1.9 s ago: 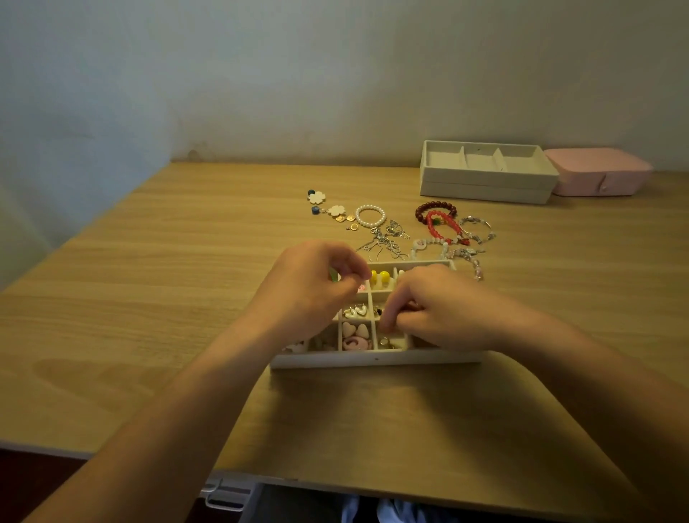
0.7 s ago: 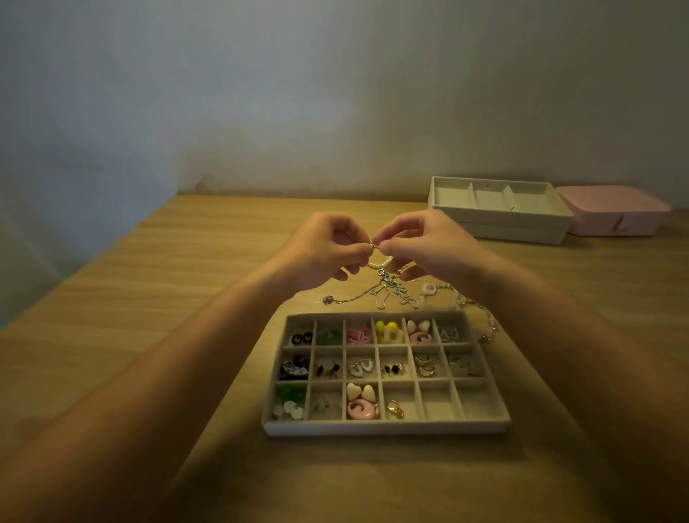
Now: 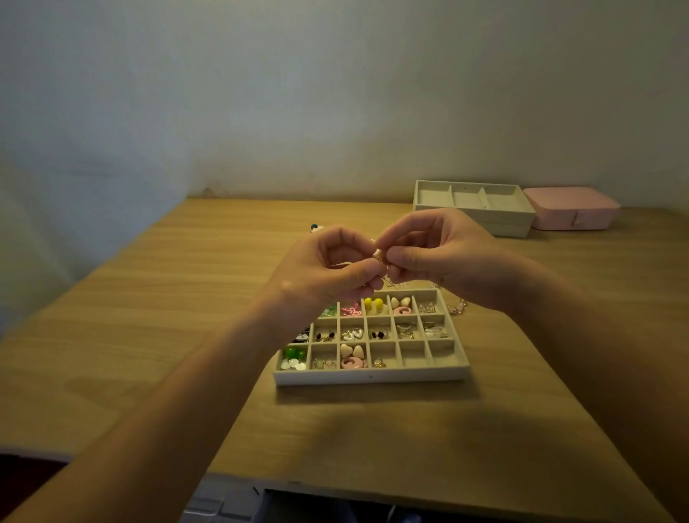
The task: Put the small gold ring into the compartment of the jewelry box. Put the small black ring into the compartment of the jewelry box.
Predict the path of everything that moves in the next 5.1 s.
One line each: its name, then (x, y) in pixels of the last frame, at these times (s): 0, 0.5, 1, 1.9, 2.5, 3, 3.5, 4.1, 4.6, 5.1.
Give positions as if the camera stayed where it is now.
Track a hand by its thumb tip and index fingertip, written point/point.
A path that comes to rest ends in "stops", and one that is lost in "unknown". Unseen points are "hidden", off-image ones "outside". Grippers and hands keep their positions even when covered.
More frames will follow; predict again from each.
small gold ring: (380, 257) (388, 262) (386, 299) (390, 360) stops
left hand: (380, 272)/(376, 254) (384, 279)/(385, 258) (386, 310)/(380, 297) (350, 334)/(372, 325) (348, 334)/(366, 328) (347, 333)/(366, 329) (357, 344)/(379, 341) (345, 279)/(354, 277) (324, 244)/(333, 243) (328, 229)/(333, 227)
right hand: (388, 259)/(377, 247) (394, 257)/(384, 253) (389, 297)/(381, 295) (387, 354)/(384, 342) (391, 345)/(378, 348) (382, 337)/(376, 335) (397, 335)/(374, 321) (388, 269)/(374, 266) (354, 245)/(343, 241) (345, 237)/(346, 239)

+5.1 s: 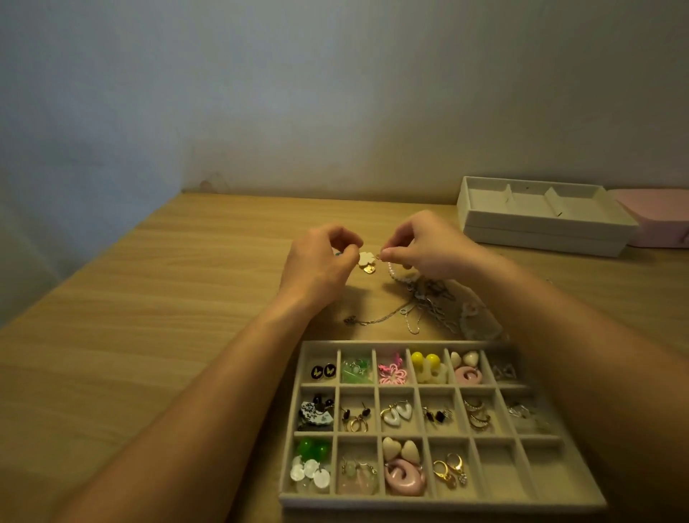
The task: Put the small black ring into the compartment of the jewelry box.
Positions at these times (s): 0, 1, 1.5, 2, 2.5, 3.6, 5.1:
black and gold ring: (381, 257) (486, 303) (509, 406) (506, 463) (493, 462) (495, 468) (495, 468)
black and gold ring: (369, 270) (369, 270) (369, 270) (369, 270) (369, 270) (369, 270) (448, 285)
left hand: (357, 244)/(363, 241) (474, 305)/(474, 301) (482, 385)/(487, 382) (455, 434)/(453, 426) (452, 422)/(454, 419) (452, 422)/(451, 418) (452, 284)/(453, 288)
right hand: (378, 254)/(379, 257) (496, 303)/(485, 292) (498, 395)/(500, 400) (494, 443)/(493, 448) (474, 435)/(468, 435) (483, 434)/(476, 433) (450, 289)/(450, 269)

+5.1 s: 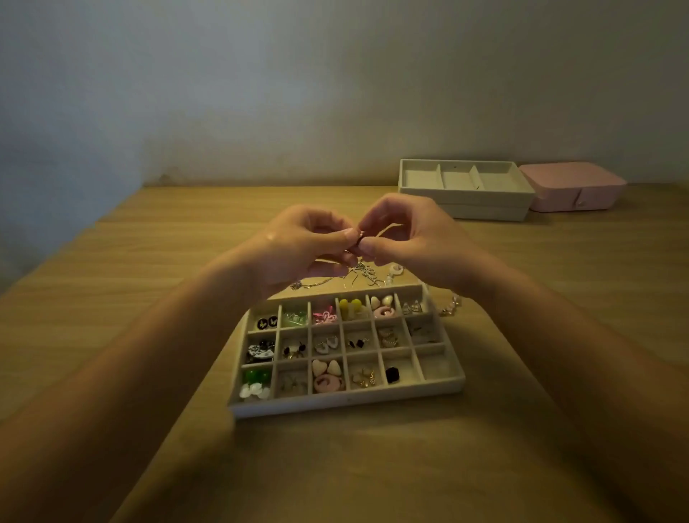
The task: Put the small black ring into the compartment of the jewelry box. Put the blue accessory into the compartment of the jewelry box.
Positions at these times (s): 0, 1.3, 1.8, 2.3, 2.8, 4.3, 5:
black and gold ring: (357, 242) (401, 360) (404, 371) stops
blue bead flower earring: (305, 243) (305, 243) (305, 243) (305, 243) (305, 243) (296, 239) (361, 229)
left hand: (358, 240)/(362, 244) (380, 335)/(381, 344) (369, 349)/(394, 359) (372, 357)/(403, 361) (371, 359)/(402, 366) (301, 234)/(302, 230) (370, 189)/(354, 203)
right hand: (360, 245)/(359, 229) (393, 348)/(395, 352) (398, 355)/(390, 362) (406, 350)/(384, 357) (410, 349)/(387, 357) (296, 244)/(300, 235) (354, 230)/(339, 220)

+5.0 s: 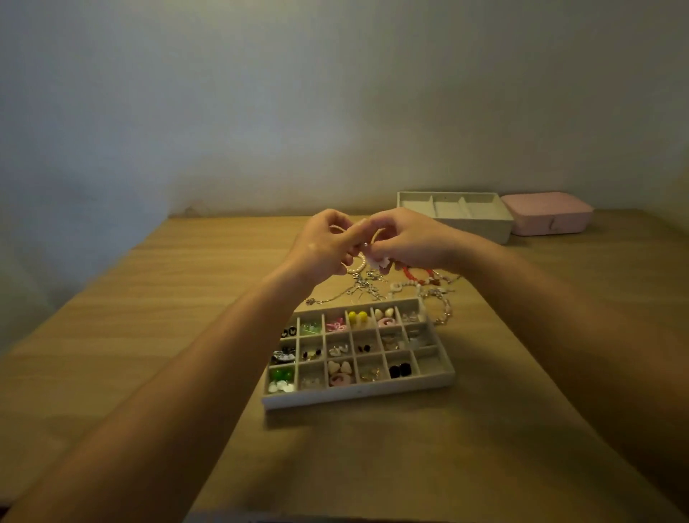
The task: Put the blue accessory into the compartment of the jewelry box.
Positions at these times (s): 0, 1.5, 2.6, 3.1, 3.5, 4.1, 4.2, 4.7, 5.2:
blue bead flower earring: (367, 252) (430, 303) (435, 360) (431, 364) stops
left hand: (374, 221)/(361, 232) (427, 314)/(422, 299) (438, 351)/(440, 349) (424, 362)/(437, 365) (420, 361)/(438, 364) (389, 313)/(401, 322) (369, 293)/(382, 298) (301, 259)/(294, 244) (316, 249)/(311, 245)
right hand: (361, 254)/(349, 245) (429, 298)/(428, 282) (434, 357)/(431, 349) (425, 353)/(422, 352) (426, 353)/(428, 351) (411, 322)/(412, 327) (396, 304)/(397, 310) (343, 241)/(331, 246) (343, 237)/(336, 242)

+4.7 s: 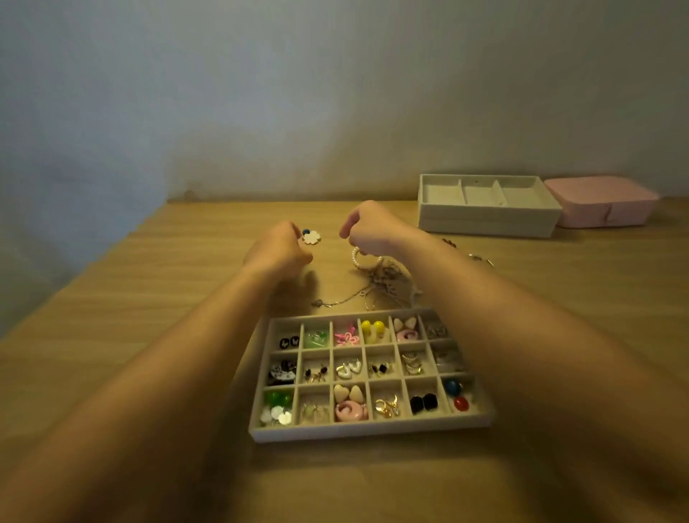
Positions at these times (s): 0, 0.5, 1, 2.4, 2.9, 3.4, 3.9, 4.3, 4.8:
blue bead flower earring: (456, 396) (456, 396) (456, 396) (457, 398) (449, 390) (439, 385) (441, 387) (445, 388) (433, 379)
blue bead flower earring: (310, 236) (315, 237) (423, 263) (445, 338) (433, 331) (434, 336) (431, 345) (424, 347) (424, 345)
left hand: (307, 252)/(300, 235) (325, 241)/(320, 236) (434, 272)/(437, 260) (440, 319)/(450, 304) (430, 311)/(437, 299) (433, 314)/(440, 303) (432, 322)/(439, 313) stops
right hand: (356, 233)/(342, 239) (357, 228)/(349, 234) (437, 266)/(422, 265) (441, 391)/(453, 375) (438, 389)/(445, 382) (427, 383)/(435, 372) (438, 381)/(436, 381) (437, 376)/(441, 379) (425, 374)/(431, 373)

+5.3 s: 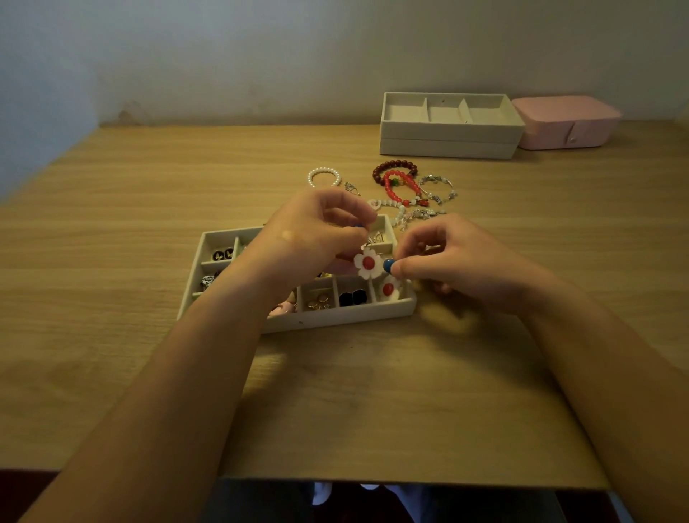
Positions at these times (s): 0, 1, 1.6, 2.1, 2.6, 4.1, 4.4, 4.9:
blue bead flower earring: (368, 256) (377, 279) (378, 273) (383, 280) (382, 280) (387, 285) stops
left hand: (368, 237)/(376, 222) (385, 281)/(396, 247) (387, 290)/(394, 250) (377, 277)/(389, 257) (377, 279)/(394, 266) (383, 280)/(394, 266) (388, 273)/(396, 262) (382, 254)/(394, 259)
right hand: (387, 270)/(395, 273) (384, 276)/(387, 274) (385, 291)/(388, 280) (386, 285)/(391, 281) (385, 281)/(393, 284) (399, 266)/(383, 271) (405, 258)/(382, 268) (404, 239)/(386, 243)

